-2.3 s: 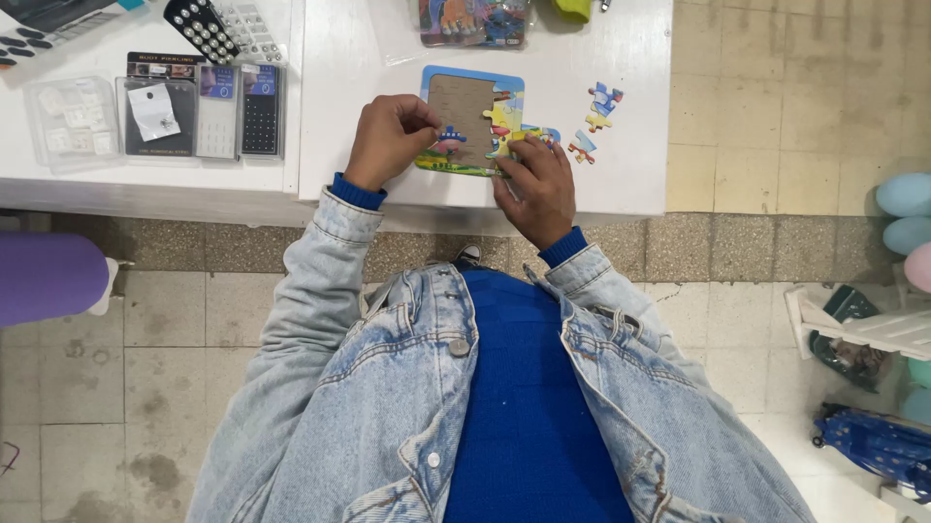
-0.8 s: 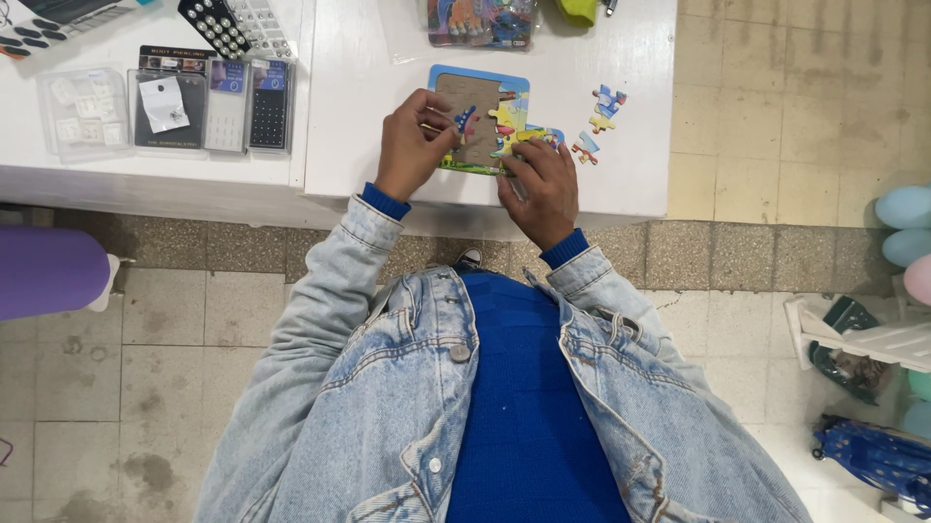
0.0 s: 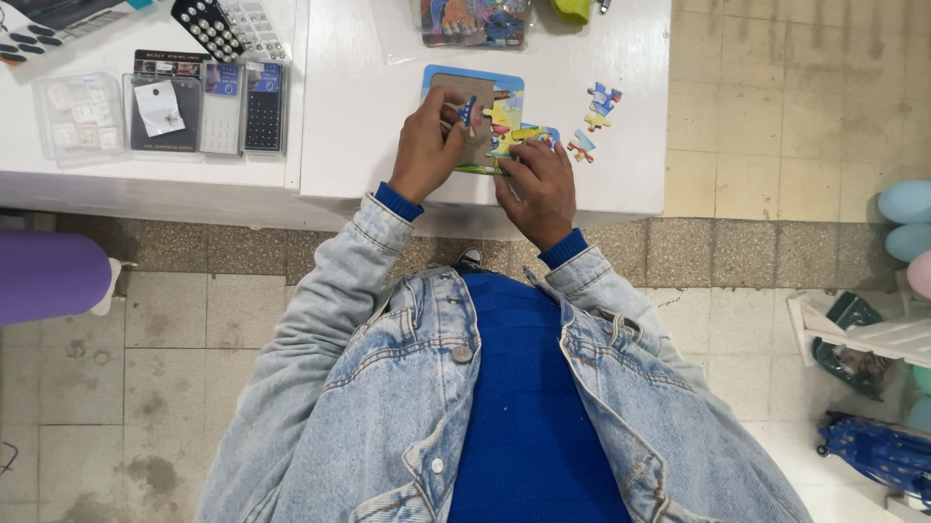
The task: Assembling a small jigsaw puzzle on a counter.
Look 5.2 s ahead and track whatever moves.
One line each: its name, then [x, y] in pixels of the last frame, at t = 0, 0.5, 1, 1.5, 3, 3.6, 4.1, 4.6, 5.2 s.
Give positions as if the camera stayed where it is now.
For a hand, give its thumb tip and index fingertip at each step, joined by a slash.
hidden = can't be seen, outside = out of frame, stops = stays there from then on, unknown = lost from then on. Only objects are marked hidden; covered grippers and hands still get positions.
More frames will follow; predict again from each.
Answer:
blue and pink puzzle piece: [470, 113] [487, 124] [536, 165] hidden [589, 163] stops
yellow and red puzzle piece: hidden hidden hidden [555, 174] [531, 160] [503, 171] [481, 146] [480, 144] [484, 135]
left hand: [456, 130]/[462, 104] [461, 130]/[479, 112] [508, 164]/[523, 150] [525, 165]/[529, 155] [519, 181]/[513, 173] [513, 181]/[524, 161] [469, 139]/[471, 128] [474, 133]/[481, 125] [472, 129]/[474, 117]
right hand: [498, 179]/[501, 163] [499, 178]/[501, 164] [530, 169]/[535, 156] [580, 158]/[581, 150] [525, 178]/[543, 167] [512, 174]/[519, 161] [502, 178]/[499, 167] stops

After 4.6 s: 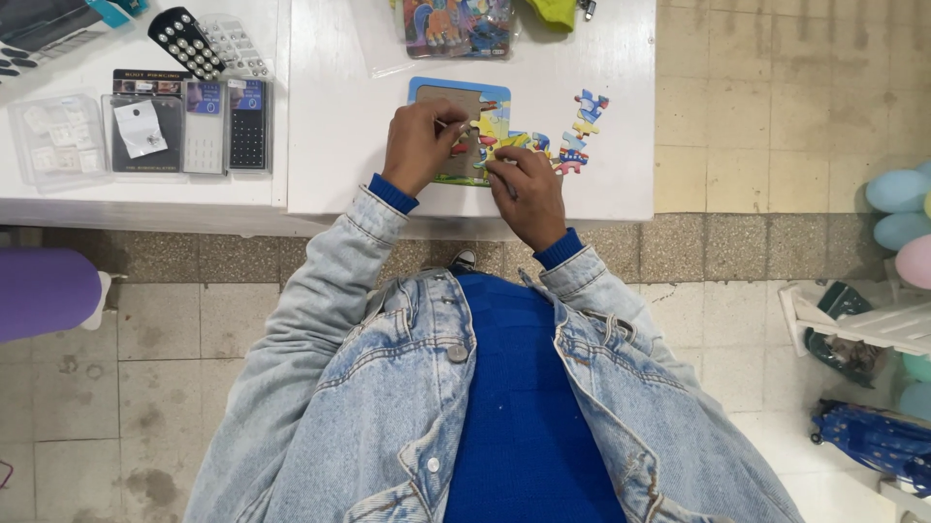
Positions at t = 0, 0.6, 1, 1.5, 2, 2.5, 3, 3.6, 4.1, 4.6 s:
yellow and red puzzle piece: [467, 138] [471, 129] [479, 138] [480, 138] [465, 133] [471, 119] stops
left hand: [461, 127]/[468, 119] [459, 124]/[460, 112] [464, 143]/[468, 126] [466, 143]/[465, 128] [447, 131]/[460, 112] [461, 105]/[468, 89] [462, 106]/[471, 96] [471, 127]/[477, 105] [472, 127]/[483, 104] [458, 118]/[478, 92]
right hand: [492, 173]/[485, 164] [492, 172]/[487, 163] [492, 172]/[486, 164] [496, 171]/[486, 152] [494, 171]/[485, 156] [496, 173]/[488, 153] [497, 167]/[488, 133] stops

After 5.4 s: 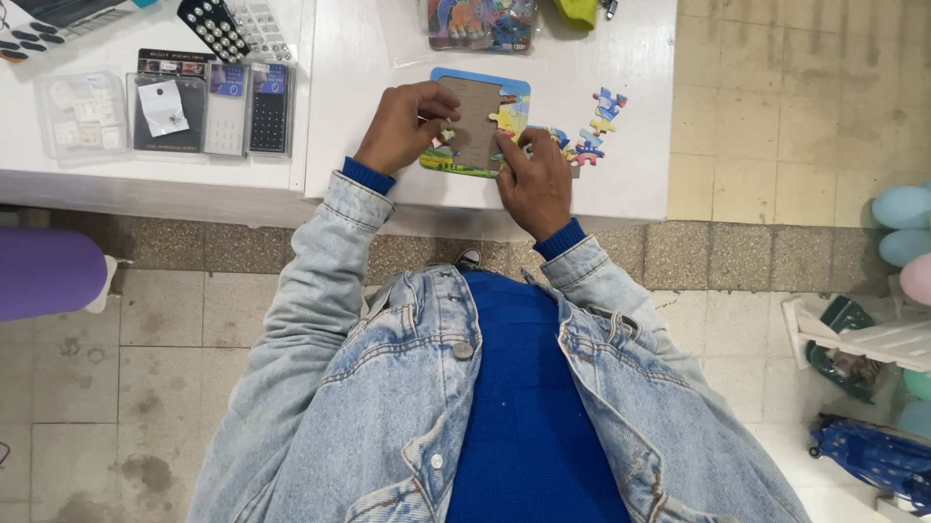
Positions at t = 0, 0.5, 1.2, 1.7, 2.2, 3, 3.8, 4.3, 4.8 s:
blue and pink puzzle piece: [586, 154] [586, 154] [596, 150] [599, 168] [583, 172] stops
yellow and red puzzle piece: [442, 137] [461, 132] [550, 178] [572, 178] hidden hidden hidden [548, 175] [548, 175]
yellow and blue puzzle piece: hidden hidden hidden hidden [575, 181] [558, 161] [560, 171] [564, 178] [564, 178]
light blue and orange puzzle piece: [591, 138] [591, 138] [591, 138] [591, 138] [591, 138] [591, 138] [591, 138] [593, 151] [523, 137]
left hand: [442, 127]/[454, 108] [458, 121]/[464, 90] [545, 173]/[555, 142] [559, 193]/[577, 166] [560, 190]/[571, 165] [553, 178]/[553, 149] [548, 170]/[551, 160] [522, 157]/[531, 150] [500, 141]/[499, 113]
right hand: [509, 163]/[502, 134] [509, 166]/[504, 142] [591, 166]/[590, 151] [559, 214]/[568, 196] [584, 189]/[587, 181] [560, 179]/[573, 148] [602, 166]/[596, 148] [589, 159]/[601, 149] [546, 142]/[542, 123]

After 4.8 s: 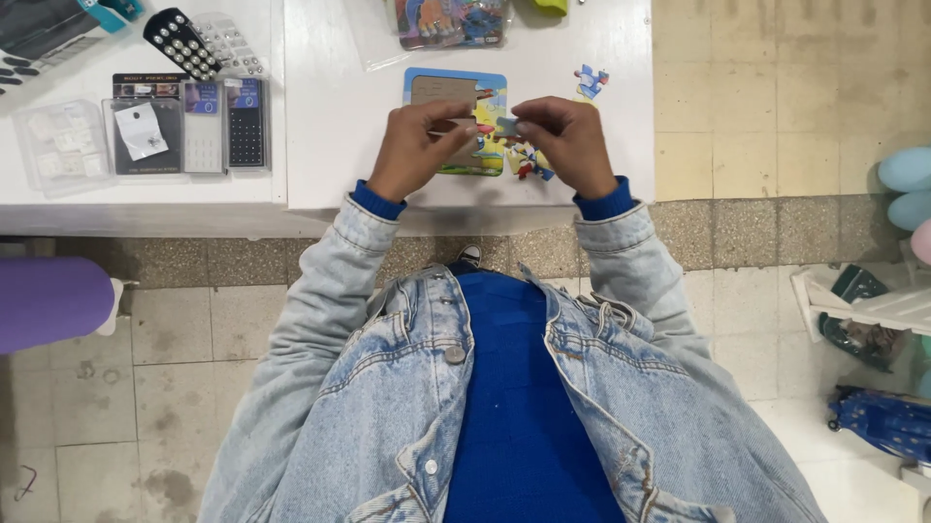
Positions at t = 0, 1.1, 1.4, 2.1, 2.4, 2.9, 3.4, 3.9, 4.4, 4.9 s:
light blue and orange puzzle piece: [498, 128] [459, 96] [459, 94] [457, 89] [454, 86] [458, 77] [461, 88] [464, 102] [469, 119] [469, 119]
left hand: [472, 133]/[469, 105] [447, 90]/[444, 87] [448, 89]/[447, 89] [449, 89]/[448, 87] [447, 87]/[444, 84] [453, 94]/[456, 91] [463, 114]/[463, 86] [466, 111]/[467, 88] [476, 168]/[477, 124] [488, 173]/[484, 131]
right hand: [520, 130]/[513, 112] [472, 151]/[473, 125] [474, 146]/[474, 124] [477, 143]/[474, 124] [475, 142]/[474, 122] [477, 125]/[477, 103] [476, 127]/[479, 94] [463, 167]/[478, 118] [481, 167]/[475, 128] [488, 202]/[512, 139]

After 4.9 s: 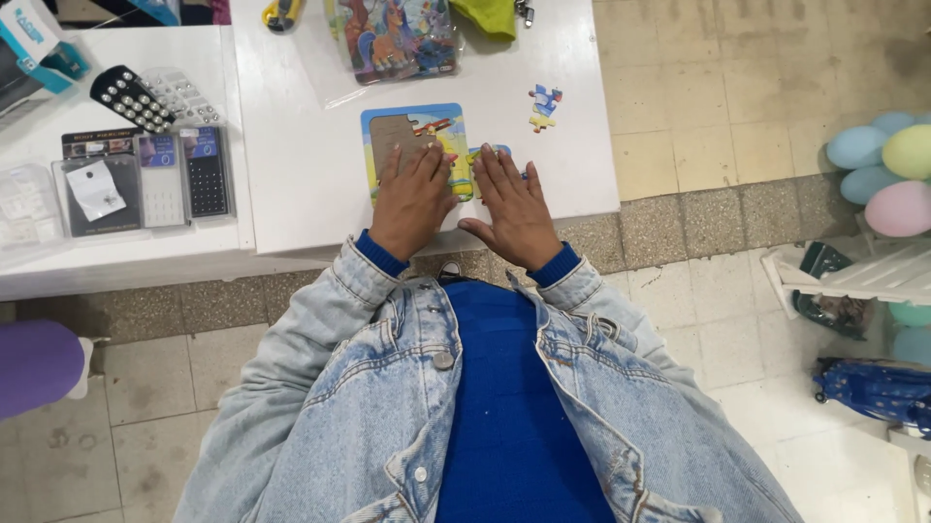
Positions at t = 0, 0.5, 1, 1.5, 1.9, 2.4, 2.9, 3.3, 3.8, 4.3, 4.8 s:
yellow and red puzzle piece: hidden hidden hidden hidden hidden hidden [510, 178] [460, 186] [404, 174] [442, 190] [431, 198]
left hand: [456, 197]/[448, 158] [464, 217]/[450, 170] [462, 246]/[454, 199] [466, 240]/[455, 198] [467, 228]/[461, 185] [461, 242]/[463, 204] [462, 219]/[465, 183] [454, 181]/[461, 171] [408, 183]/[404, 156] [430, 185]/[437, 175] [418, 193]/[425, 178]
right hand: [458, 224]/[475, 162] [460, 218]/[478, 154] [470, 207]/[476, 157] [493, 217]/[479, 179] [488, 216]/[482, 178] [508, 187]/[502, 171] [510, 176]/[523, 151] [478, 200]/[501, 159] [485, 196]/[476, 184] [451, 205]/[446, 178] [443, 212]/[433, 191]

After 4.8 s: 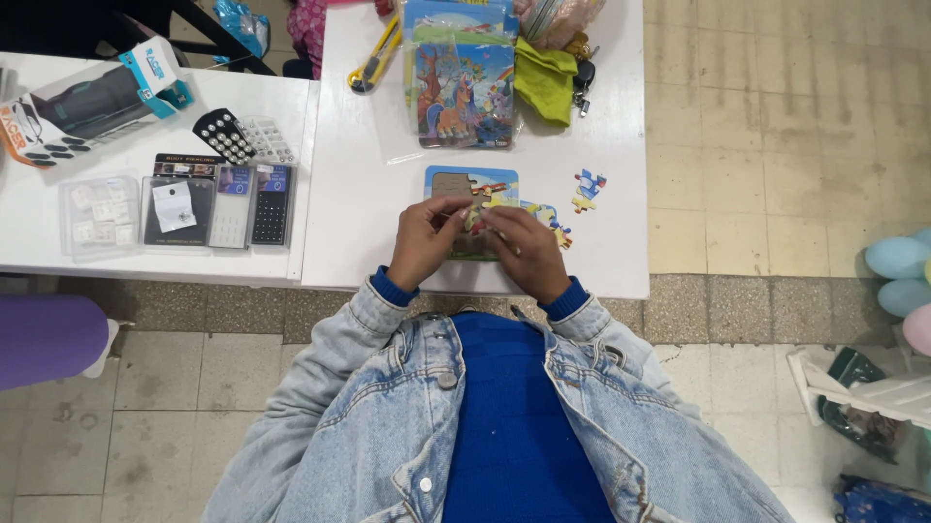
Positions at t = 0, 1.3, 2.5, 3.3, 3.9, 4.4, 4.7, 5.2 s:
yellow and red puzzle piece: [474, 219] [393, 317] [392, 322] [395, 283] [423, 251] [412, 211] [413, 205] [443, 231]
left hand: [463, 214]/[471, 202] [405, 321]/[381, 301] [402, 327]/[379, 301] [394, 285]/[391, 259] [414, 247]/[407, 231] [401, 215]/[401, 193] [401, 205]/[406, 186] [436, 237]/[434, 230]
right hand: [484, 233]/[479, 212] [410, 320]/[389, 314] [403, 326]/[391, 322] [405, 296]/[399, 294] [446, 269]/[439, 255] [459, 240]/[451, 214] [466, 242]/[456, 222] [462, 235]/[453, 219]

